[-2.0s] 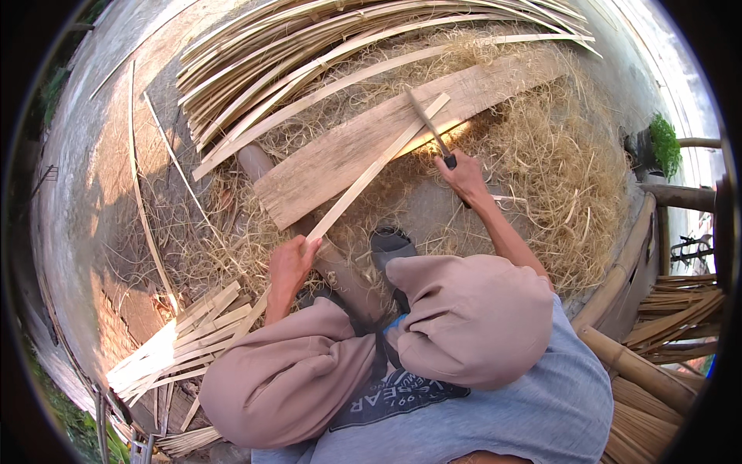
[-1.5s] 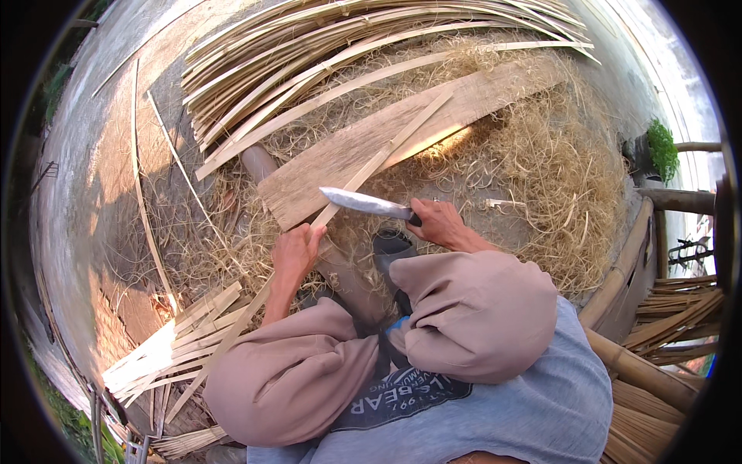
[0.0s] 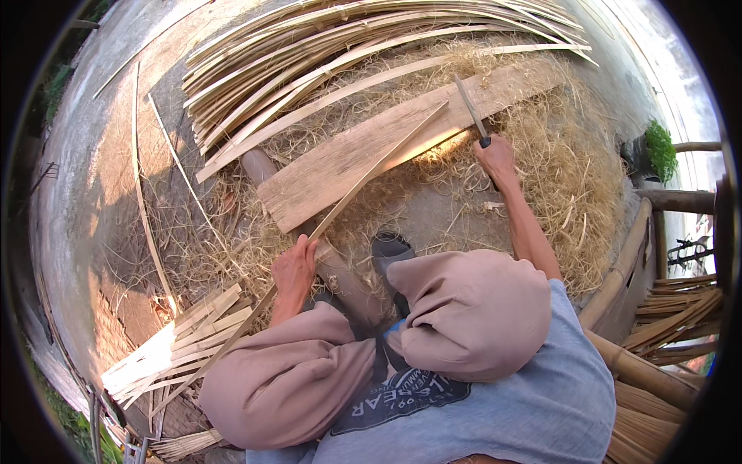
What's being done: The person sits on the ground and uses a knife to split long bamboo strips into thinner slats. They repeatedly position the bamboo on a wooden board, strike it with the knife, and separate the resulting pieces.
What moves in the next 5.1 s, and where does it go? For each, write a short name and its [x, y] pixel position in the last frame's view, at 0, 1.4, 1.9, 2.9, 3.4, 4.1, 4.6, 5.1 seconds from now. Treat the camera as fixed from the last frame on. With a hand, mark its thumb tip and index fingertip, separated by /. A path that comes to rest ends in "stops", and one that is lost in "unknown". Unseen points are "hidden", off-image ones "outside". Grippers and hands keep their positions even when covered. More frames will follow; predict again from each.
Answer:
knife with black handle: [478, 125] [480, 134] [480, 134] [480, 134] [474, 126] [574, 251] [480, 119] [557, 147]
long bamboo strip: [312, 240] [243, 284] [229, 313] [187, 359] hidden hidden hidden hidden
long bamboo strip: [371, 81] [371, 81] [371, 81] [371, 81] [371, 81] [376, 25] [374, 25] [341, 38]
left hand: [314, 240]/[303, 249] [269, 271]/[256, 274] [275, 287]/[286, 277] [199, 356]/[197, 368] [225, 174]/[216, 154] [231, 131]/[217, 109] [248, 129]/[229, 107] [230, 173]/[216, 153]
right hand: [471, 149]/[481, 152] [384, 153]/[394, 155] [304, 273]/[311, 261] [445, 161]/[452, 154] [468, 160]/[479, 156] [576, 244]/[565, 253] [492, 137]/[491, 144] [558, 142]/[555, 151]

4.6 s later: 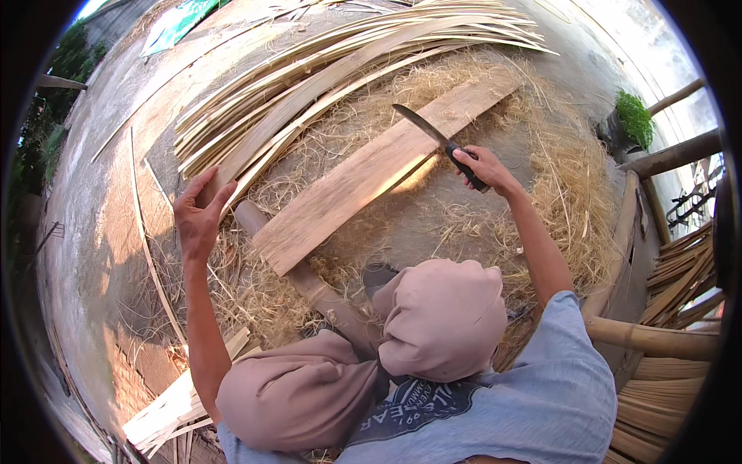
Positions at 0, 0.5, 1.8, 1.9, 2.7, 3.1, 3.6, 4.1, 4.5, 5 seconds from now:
knife with black handle: [442, 140] [530, 147] [543, 190] [543, 192] [402, 171] [392, 187] [421, 158] [428, 158] [417, 158] [408, 166]
long bamboo strip: [327, 77] [301, 95] [388, 152] [391, 151] [397, 165] [387, 177] [380, 184] [379, 187] [375, 189] [364, 200]
left hand: [233, 188]/[216, 170] [224, 227]/[210, 211] [307, 288]/[294, 265] [309, 291]/[296, 268] [311, 271]/[308, 291] [281, 317]/[282, 335] [263, 354]/[262, 372] [269, 333]/[271, 348] [262, 337]/[256, 357] [245, 370]/[238, 386]
right hand: [455, 154]/[458, 161] [530, 142]/[528, 152] [541, 209]/[550, 206] [533, 211]/[540, 209] [404, 210]/[421, 216] [414, 201]/[432, 204] [423, 182]/[439, 189] [430, 170]/[441, 185] [417, 181]/[434, 190] [429, 173]/[445, 184]

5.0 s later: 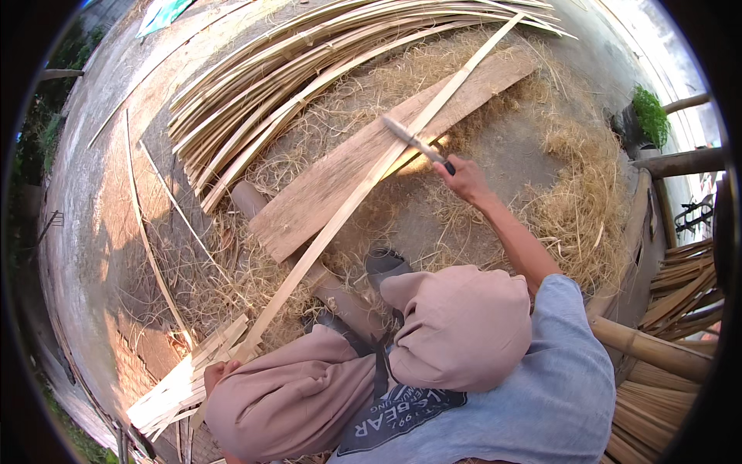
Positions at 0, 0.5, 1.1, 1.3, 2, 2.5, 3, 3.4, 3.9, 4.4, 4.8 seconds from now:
knife with black handle: [420, 146] [448, 116] [462, 121] [464, 126] [451, 128] [496, 107] [362, 241] [392, 185] [447, 137] [473, 117] [393, 181]
long bamboo strip: [371, 180] [377, 177] [363, 180] [369, 191] [381, 179] [382, 181] [388, 177] [393, 173] [374, 172] [378, 167] [371, 180]
left hand: [245, 355]/[237, 372] [241, 351]/[235, 368] [301, 264]/[295, 277] [299, 279]/[291, 292] [318, 265]/[308, 270] [257, 347]/[255, 353] [312, 273]/[306, 261] [288, 296]/[287, 288] [281, 305]/[270, 301] [315, 262]/[302, 267] [311, 269]/[304, 272]
right hand: [441, 155]/[457, 168] [456, 139]/[470, 147] [471, 138]/[482, 153] [464, 142]/[477, 157] [455, 148]/[476, 159] [490, 118]/[505, 133] [394, 242]/[413, 241] [419, 191]/[438, 195] [449, 147]/[463, 165] [460, 137]/[477, 155] [420, 188]/[443, 195]

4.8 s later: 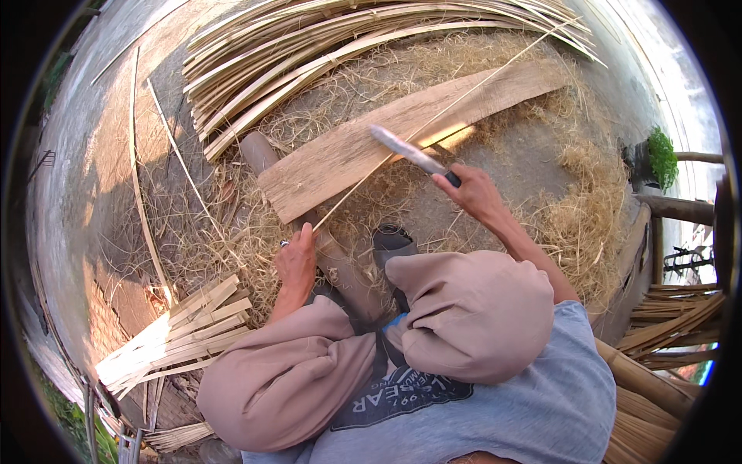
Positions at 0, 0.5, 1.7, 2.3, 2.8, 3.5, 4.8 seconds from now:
knife with black handle: [419, 158] [368, 222] [519, 123] [467, 133] [446, 135] [451, 131] [496, 120]
long bamboo strip: [395, 152] [404, 150] [421, 146] [411, 144] [414, 137] [407, 142] [420, 135]
left hand: [316, 234]/[308, 235] [312, 234]/[309, 234] [296, 250]/[293, 230] [285, 267]/[275, 255] [294, 261]/[285, 247] [258, 300]/[250, 283] [330, 225]/[318, 236]
right hand: [446, 170]/[466, 182] [407, 220]/[429, 220] [502, 138]/[510, 158] [463, 144]/[471, 165] [455, 162]/[470, 176] [481, 143]/[492, 156] [484, 138]/[494, 160]

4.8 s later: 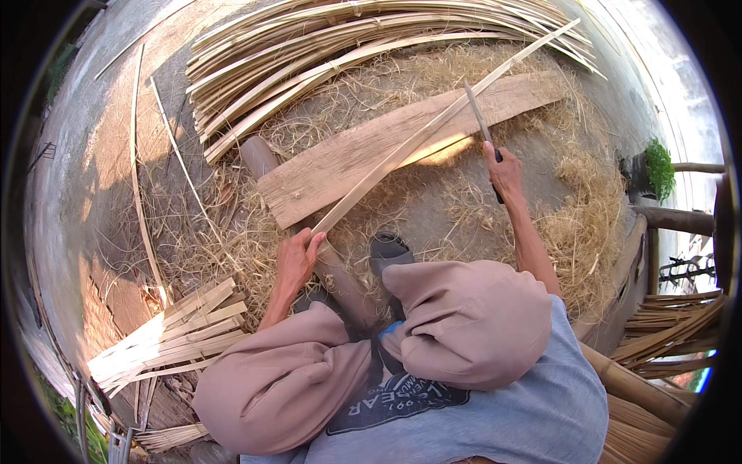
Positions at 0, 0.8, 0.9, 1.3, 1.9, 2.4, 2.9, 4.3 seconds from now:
knife with black handle: [485, 131] [399, 175] [481, 126] [357, 215] [363, 220] [373, 200] [432, 143] [309, 270]
long bamboo strip: [410, 147] [409, 150] [417, 145] [425, 133] [432, 130] [422, 131] [418, 118] [419, 115]
left hand: [323, 236]/[311, 247] [319, 239]/[310, 245] [321, 236]/[311, 244] [324, 235]/[312, 249] [320, 228]/[316, 248] [310, 228]/[309, 247] [289, 229]/[307, 228] [426, 118]/[420, 115]
right hand: [474, 149]/[483, 171] [426, 187]/[442, 193] [473, 146]/[482, 165] [392, 218]/[411, 220] [397, 225]/[413, 225] [405, 210]/[423, 214] [436, 168]/[453, 181] [350, 257]/[349, 243]

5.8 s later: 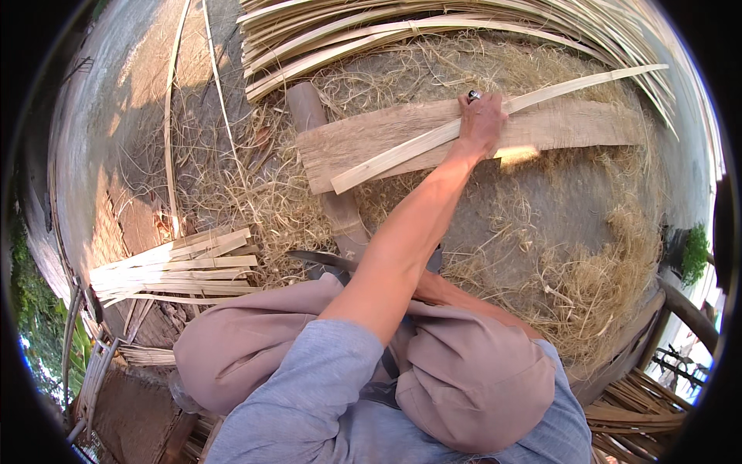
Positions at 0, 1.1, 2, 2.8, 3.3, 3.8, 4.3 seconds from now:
knife with black handle: [327, 260] [423, 171] [436, 157] [432, 156] [421, 161] [354, 214] [402, 162]
left hand: [507, 117]/[498, 108] [499, 114]/[500, 118] [495, 112]/[495, 109] [501, 111]/[496, 113] [508, 107]/[499, 101] [510, 100]/[506, 92] [514, 100]/[509, 96]
right hand: [370, 255]/[375, 242] [412, 219]/[414, 211] [411, 218]/[415, 205] [398, 230]/[399, 222] [426, 215]/[423, 216] [390, 241]/[386, 237] [410, 217]/[406, 212]

